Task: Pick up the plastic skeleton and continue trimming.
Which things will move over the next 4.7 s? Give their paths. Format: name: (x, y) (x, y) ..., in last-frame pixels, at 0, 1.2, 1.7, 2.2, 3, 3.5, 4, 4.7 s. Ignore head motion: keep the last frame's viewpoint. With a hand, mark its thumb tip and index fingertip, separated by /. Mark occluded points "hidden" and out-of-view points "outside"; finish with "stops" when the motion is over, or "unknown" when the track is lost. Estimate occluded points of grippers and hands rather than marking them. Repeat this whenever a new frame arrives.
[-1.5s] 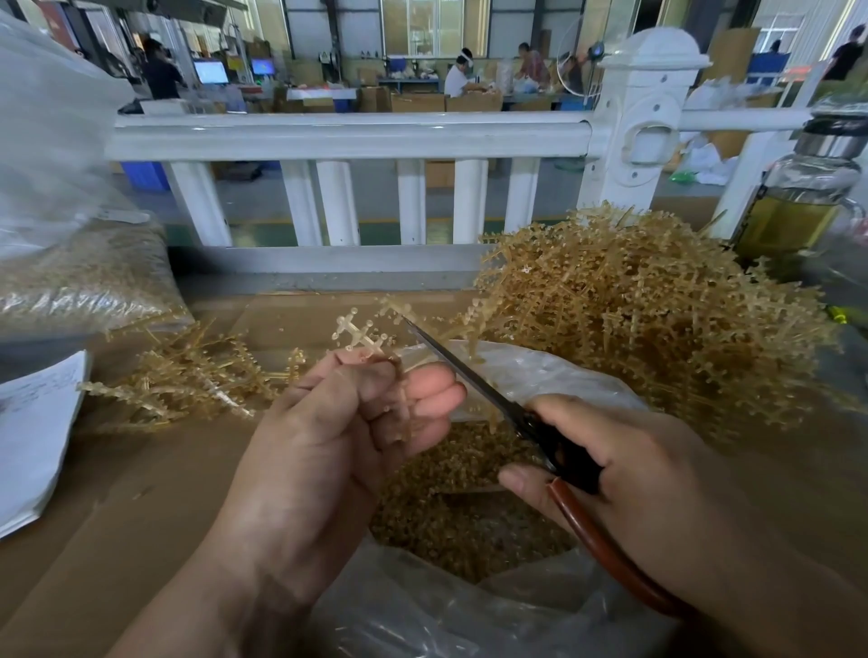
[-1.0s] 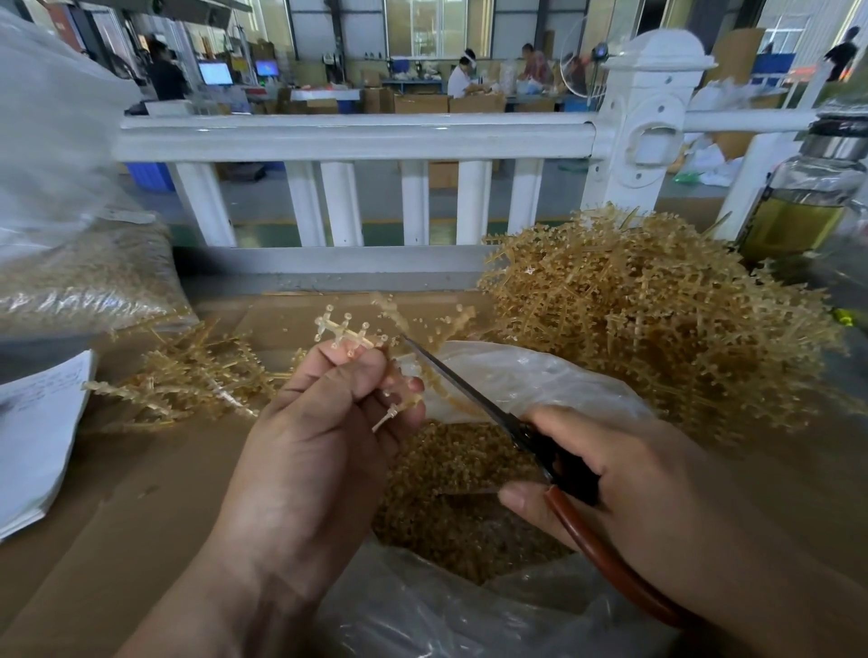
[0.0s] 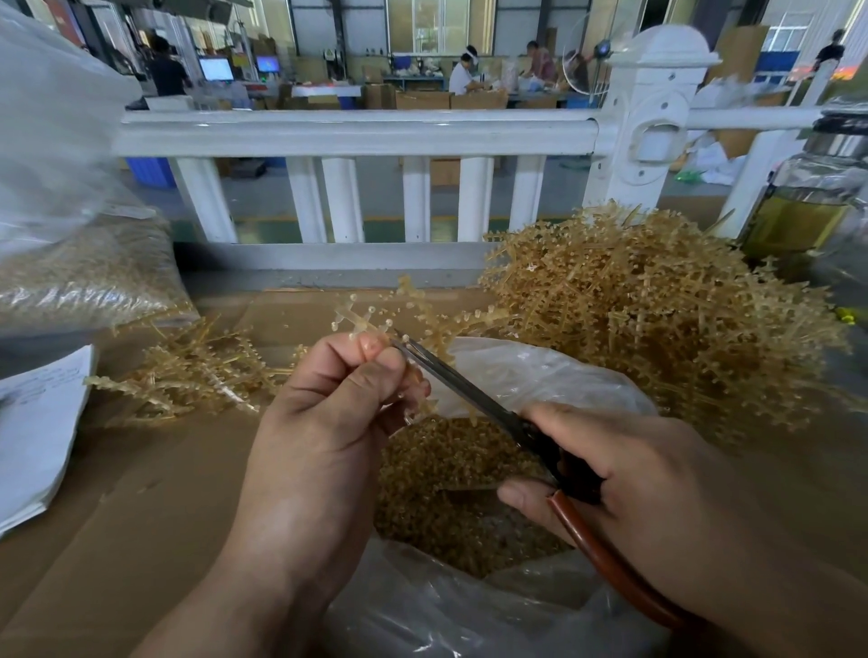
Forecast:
amber branched plastic skeleton: (418, 350) (430, 354) (416, 366) (420, 353) (434, 364) (440, 367) (442, 367) (443, 377)
right hand: (501, 488)/(514, 442) (518, 480)/(546, 469) (515, 483)/(552, 476) (509, 488)/(523, 441) (508, 487)/(522, 450) (509, 481)/(533, 461) (521, 479)/(542, 463) (504, 486)/(531, 457)

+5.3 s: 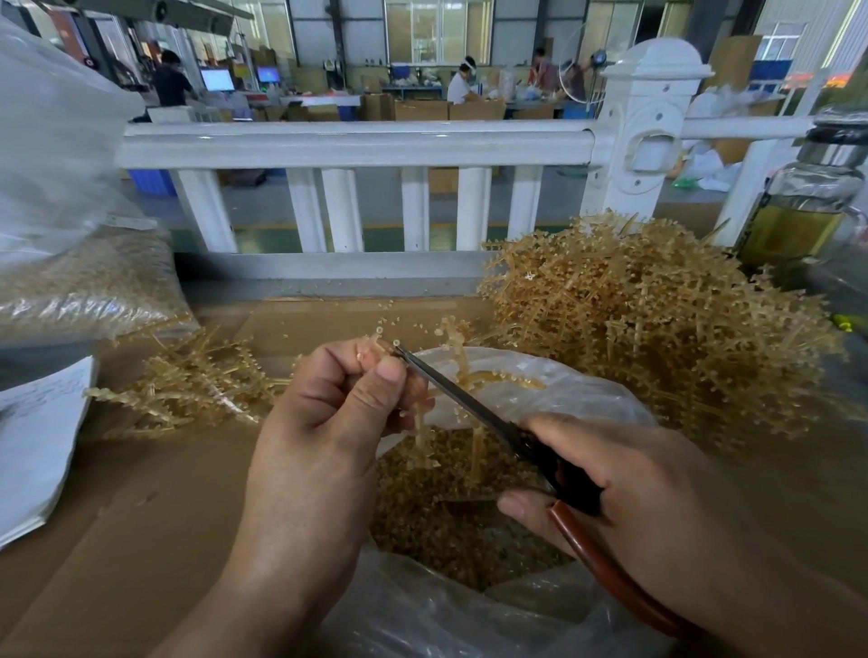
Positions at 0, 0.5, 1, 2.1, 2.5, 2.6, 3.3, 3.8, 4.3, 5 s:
amber branched plastic skeleton: (442, 392) (449, 398) (449, 399) (443, 420) (440, 419) (441, 419) (445, 428) (446, 430) (443, 439) (440, 440)
left hand: (390, 367)/(396, 381) (396, 371)/(401, 386) (400, 366)/(399, 386) (375, 366)/(390, 379) (370, 361)/(386, 379) (371, 362)/(390, 379) (383, 369)/(398, 388) stops
right hand: (504, 496)/(522, 457) (513, 497)/(525, 451) (517, 492)/(522, 460) (505, 491)/(519, 449) (501, 505)/(512, 460) (501, 505)/(514, 461) (499, 502)/(514, 466) (503, 499)/(526, 479) (503, 503)/(512, 472) (496, 497)/(522, 481)

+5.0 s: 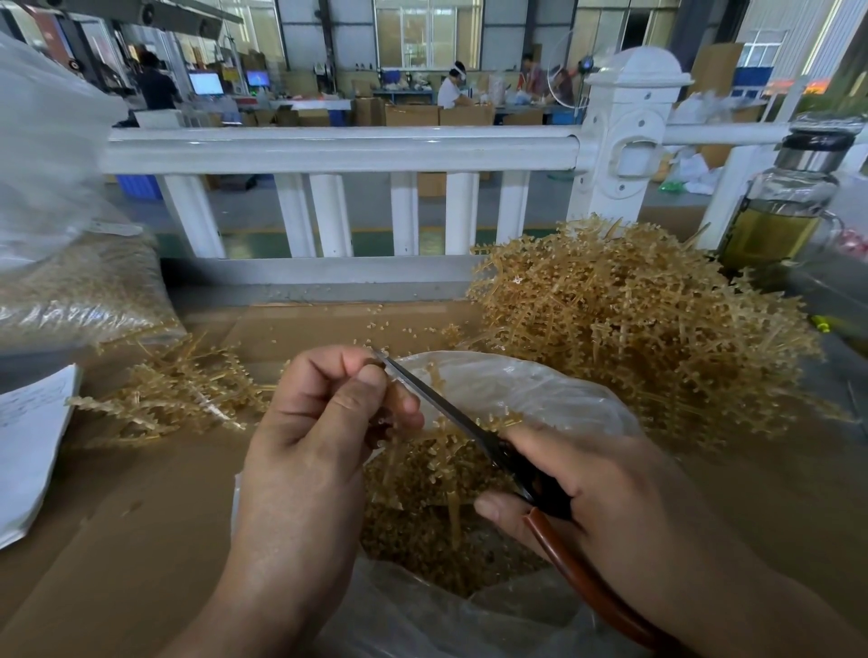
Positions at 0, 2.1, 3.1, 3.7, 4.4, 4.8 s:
red-handled scissors: (522, 471) (562, 445) (567, 437) (634, 385) (594, 400) (568, 409)
amber branched plastic skeleton: (426, 445) (474, 548) (465, 504) (517, 404) (435, 395) (301, 339)
left hand: (371, 379)/(384, 386) (465, 442)/(466, 448) (470, 459)/(469, 410) (530, 476)/(554, 534) (513, 452)/(513, 431) (357, 356)/(350, 362)
right hand: (481, 501)/(508, 485) (497, 465)/(489, 419) (514, 458)/(508, 401) (567, 396)/(571, 345) unknown

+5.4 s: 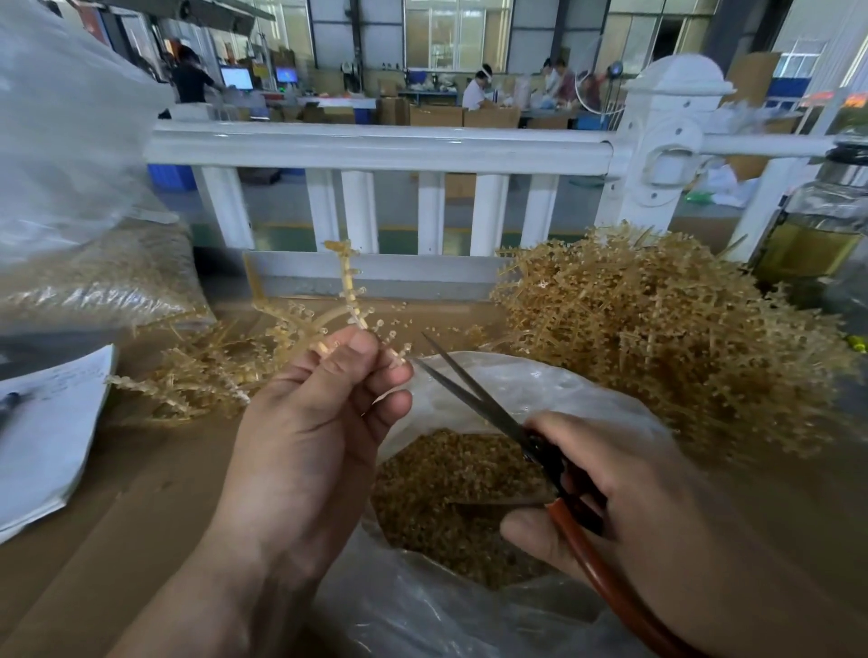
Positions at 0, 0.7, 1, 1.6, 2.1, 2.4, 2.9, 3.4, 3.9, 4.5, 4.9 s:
amber branched plastic skeleton: (323, 316) (333, 318) (336, 319) (342, 321) (340, 320) (341, 319) (349, 326) (355, 332) (359, 331) (363, 332) (381, 339)
left hand: (373, 342)/(373, 342) (391, 347)/(392, 348) (391, 350)/(391, 346) (392, 352)/(396, 353) (389, 351)/(394, 354) (389, 350)/(398, 353) (397, 355)/(405, 360) (398, 361)/(407, 366) (405, 355)/(407, 362) (413, 360)/(413, 361) (434, 373)/(434, 370)
right hand: (508, 535)/(504, 413) (517, 554)/(499, 424) (517, 547)/(506, 440) (519, 523)/(528, 470) (525, 515)/(542, 477) (519, 513)/(542, 478) (521, 513)/(540, 478) (524, 514)/(542, 483) (516, 522)/(532, 476) (518, 521)/(517, 456) (525, 508)/(528, 466)

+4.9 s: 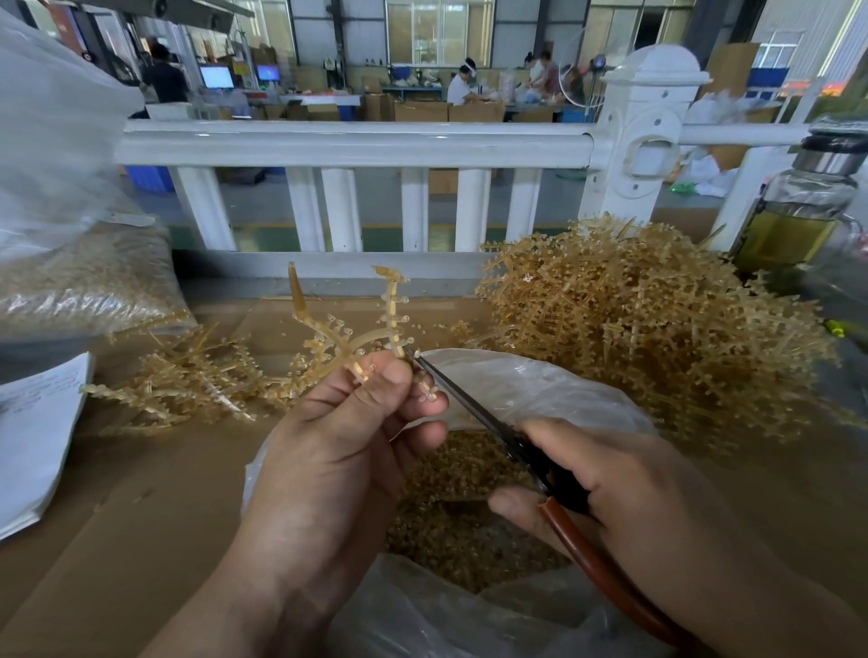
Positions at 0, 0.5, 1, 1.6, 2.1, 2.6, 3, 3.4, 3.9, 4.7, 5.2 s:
amber branched plastic skeleton: (355, 341) (334, 335) (328, 334) (327, 335) (322, 332) (315, 330) (334, 336) (334, 339) (332, 341) (350, 346) (346, 349)
left hand: (410, 373)/(410, 370) (388, 359)/(389, 360) (382, 354)/(386, 360) (378, 355)/(386, 361) (379, 352)/(382, 354) (375, 352)/(381, 355) (396, 362)/(389, 362) (392, 364)/(392, 363) (391, 360)/(394, 360) (411, 369)/(408, 370) (410, 370)/(412, 369)
right hand: (501, 503)/(508, 460) (491, 511)/(495, 450) (495, 523)/(500, 452) (490, 523)/(490, 444) (485, 522)/(493, 443) (483, 530)/(489, 455) (492, 526)/(494, 454) (488, 501)/(498, 461) (486, 509)/(492, 455) (485, 491)/(496, 452) (485, 495)/(495, 456)

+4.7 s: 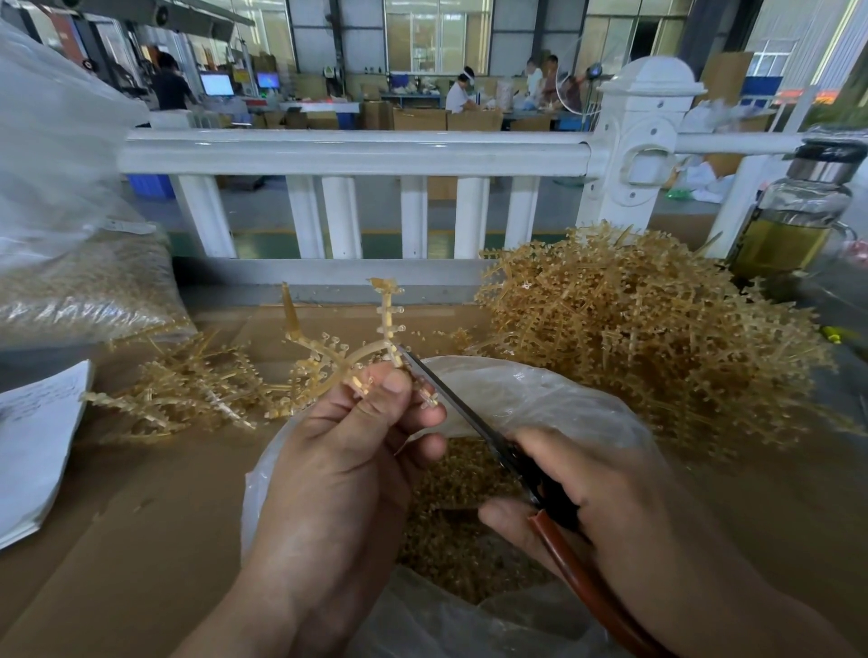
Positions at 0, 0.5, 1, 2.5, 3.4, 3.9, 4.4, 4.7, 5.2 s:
amber branched plastic skeleton: (351, 355) (348, 359) (347, 361) (388, 396) (390, 396) (391, 398) (406, 400) stops
left hand: (413, 379)/(409, 380) (411, 379)/(413, 379) (409, 378)/(407, 380) (387, 367)/(395, 388) (385, 366)/(395, 380) (383, 368)/(393, 384) (396, 372)/(403, 392) (402, 371)/(407, 395) (407, 374)/(409, 391)
right hand: (486, 501)/(497, 460) (487, 504)/(496, 465) (484, 509)/(505, 481) (499, 513)/(521, 484) (498, 512)/(530, 495) (499, 510)/(522, 494) (492, 516)/(504, 470) (488, 517)/(504, 471) (497, 503)/(517, 474)

